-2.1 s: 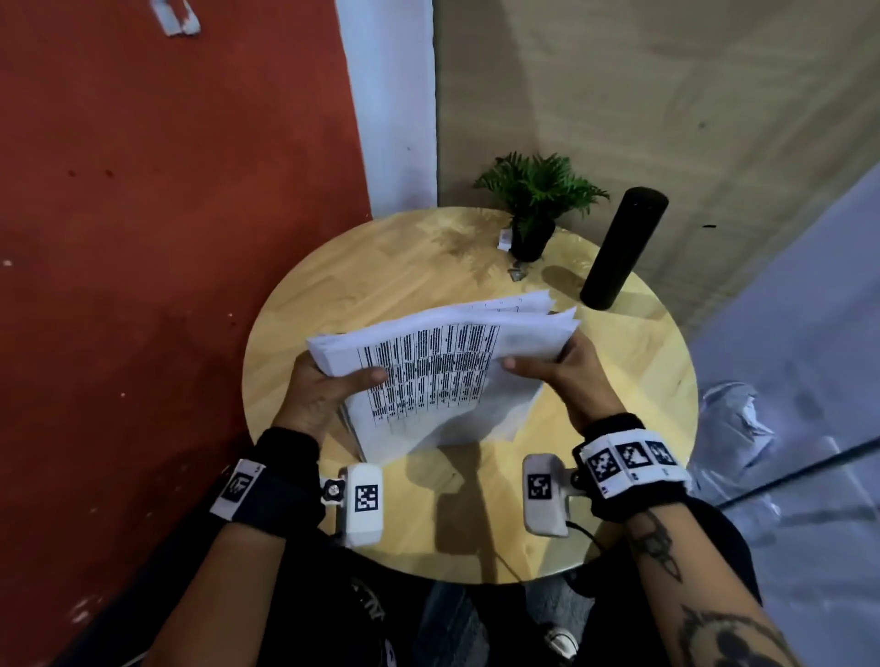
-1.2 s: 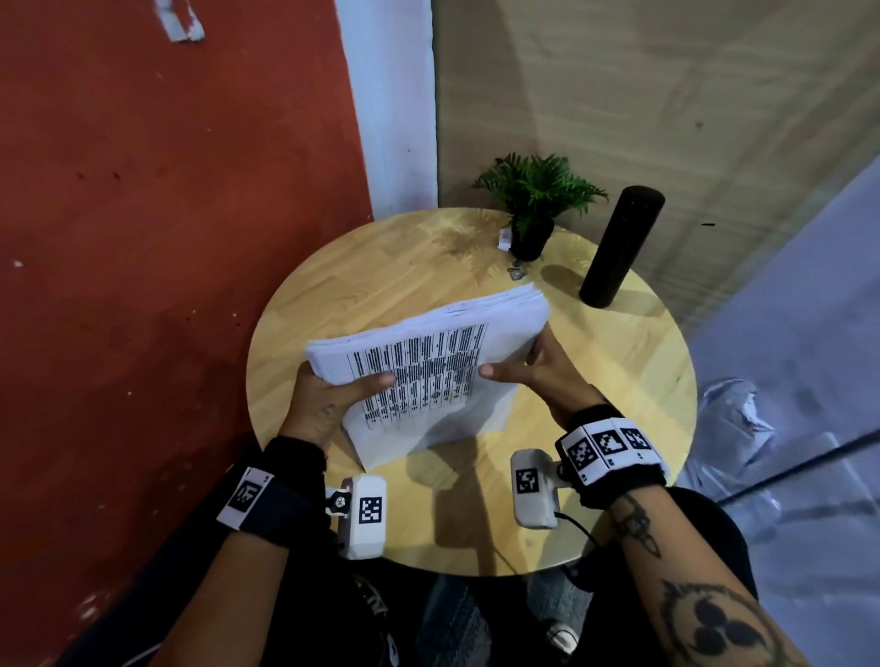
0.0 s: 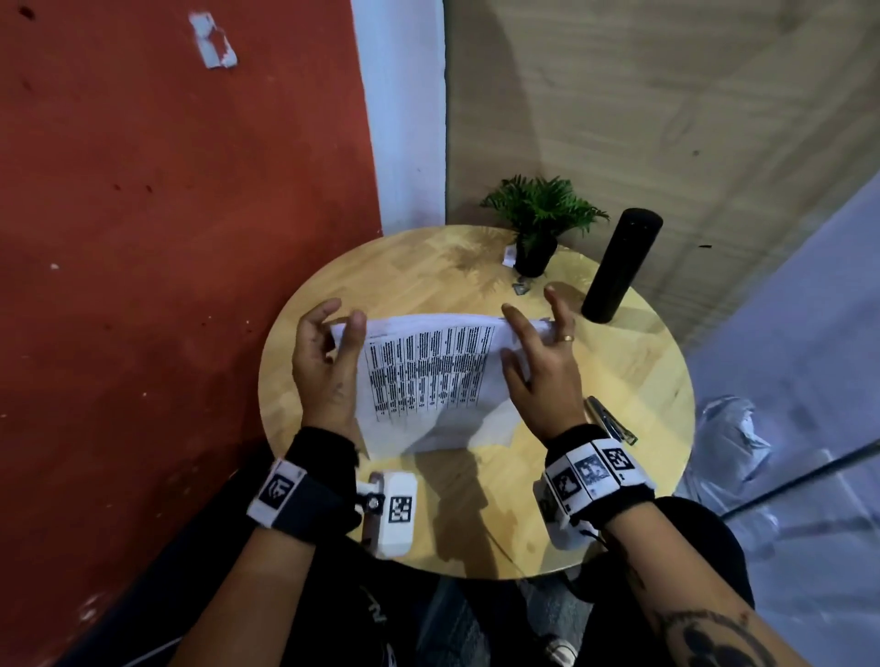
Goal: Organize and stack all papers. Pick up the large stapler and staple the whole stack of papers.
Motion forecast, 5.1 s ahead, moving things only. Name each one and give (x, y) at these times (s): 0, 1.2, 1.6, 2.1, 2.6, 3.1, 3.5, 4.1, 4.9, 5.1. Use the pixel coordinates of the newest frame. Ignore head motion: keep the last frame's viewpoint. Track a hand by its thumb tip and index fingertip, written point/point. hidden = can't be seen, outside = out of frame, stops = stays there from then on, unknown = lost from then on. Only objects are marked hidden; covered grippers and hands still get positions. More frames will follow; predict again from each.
stack of printed papers: (436, 382) (447, 366) (445, 367) (445, 442) (438, 442) (451, 389) (464, 367) (436, 377) (457, 354) (459, 372)
large metal stapler: (610, 419) (610, 419) (610, 419) (610, 419) (597, 412) (551, 345) (584, 339) (558, 389) (564, 350) (556, 378)
left hand: (359, 305)/(344, 301) (388, 375)/(380, 358) (381, 378)/(370, 375) (384, 424)/(375, 420) (376, 434)/(382, 439) (390, 374)/(377, 370) (389, 366)/(386, 363) (359, 339)/(358, 331) (382, 356)/(375, 355) (387, 381)/(381, 379)
right hand: (511, 349)/(508, 306) (516, 372)/(516, 336) (512, 398)/(516, 397) (517, 428)/(518, 430) (587, 425)/(606, 418) (519, 336)/(543, 343) (544, 328)/(572, 308) (564, 340)/(534, 344) (526, 354)/(539, 350) (535, 376)/(550, 376)

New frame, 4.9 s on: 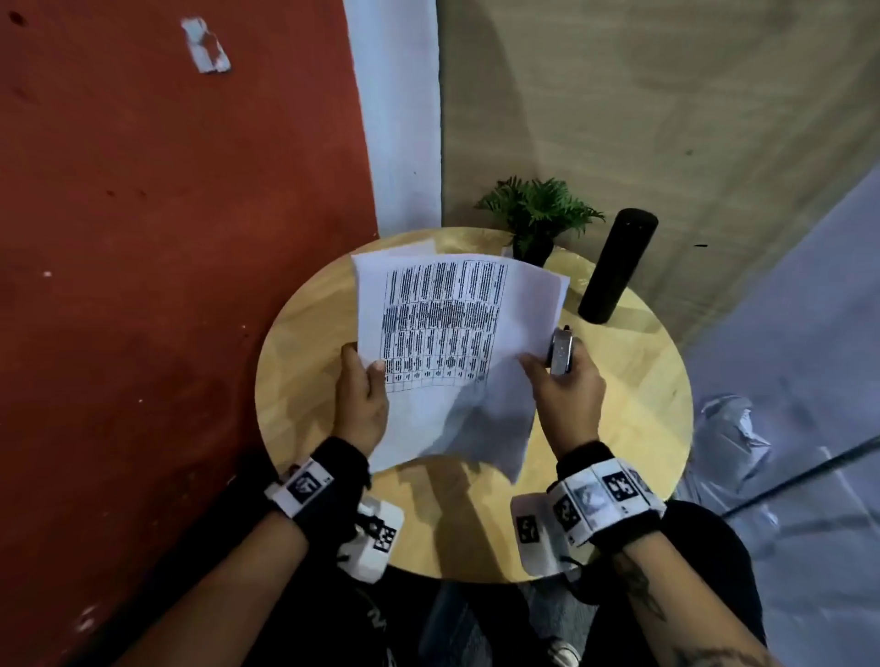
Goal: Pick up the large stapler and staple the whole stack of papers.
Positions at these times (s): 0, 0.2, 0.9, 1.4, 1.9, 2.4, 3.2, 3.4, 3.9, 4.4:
stack of printed papers: (454, 358) (457, 376) (444, 395) (439, 402) (436, 403) (464, 386) (453, 375) (457, 374) (468, 371) (447, 391)
large metal stapler: (561, 353) (554, 381) (473, 318) (455, 338) (449, 308) (351, 335) (342, 343) (357, 336) (374, 327) (530, 285)
left hand: (379, 361)/(372, 360) (384, 385)/(378, 384) (383, 397)/(381, 384) (375, 384)/(370, 366) (358, 360)/(354, 359) (350, 373)/(357, 365) (365, 370)/(370, 367) (377, 362)/(380, 349) (392, 363)/(400, 371) (394, 363)/(394, 370)
right hand: (523, 357)/(536, 352) (533, 379)/(547, 379) (466, 370)/(465, 280) (478, 341)/(470, 319) (431, 302)/(450, 303) (385, 292)/(383, 302) (340, 310)/(373, 328) (348, 303)/(382, 326) (362, 293)/(392, 319) (508, 249)/(513, 283)

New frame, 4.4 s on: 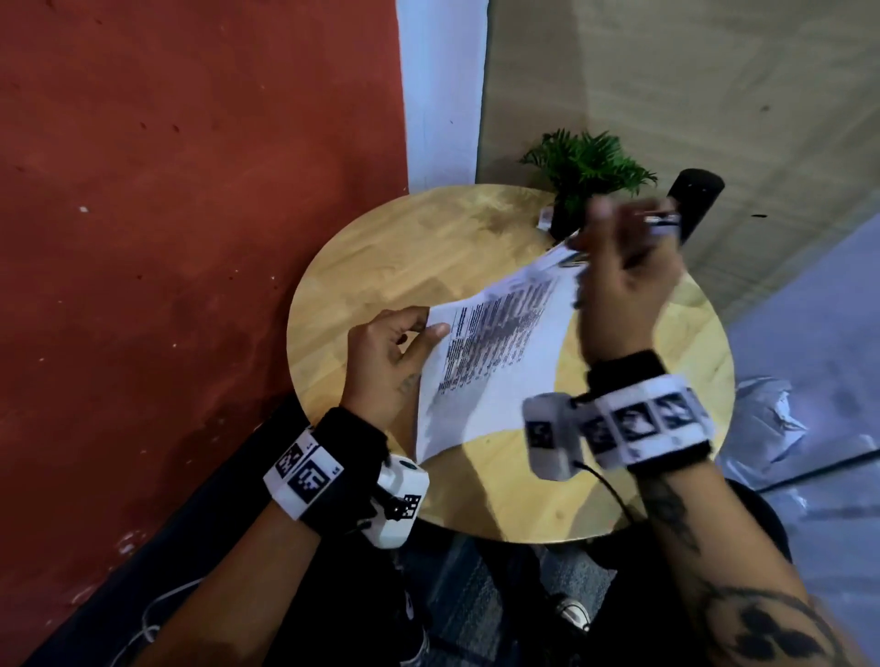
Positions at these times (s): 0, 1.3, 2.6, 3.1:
stack of printed papers: (498, 352) (487, 357) (444, 422) (487, 405)
large metal stapler: (633, 235) (587, 368) (528, 411) (562, 373)
left hand: (446, 320)/(440, 328) (404, 294)/(410, 298) (431, 326)/(418, 335) (453, 316)/(434, 323)
right hand: (590, 199)/(588, 238) (558, 359)/(577, 364) (510, 400)/(521, 406) (541, 378)/(549, 389)

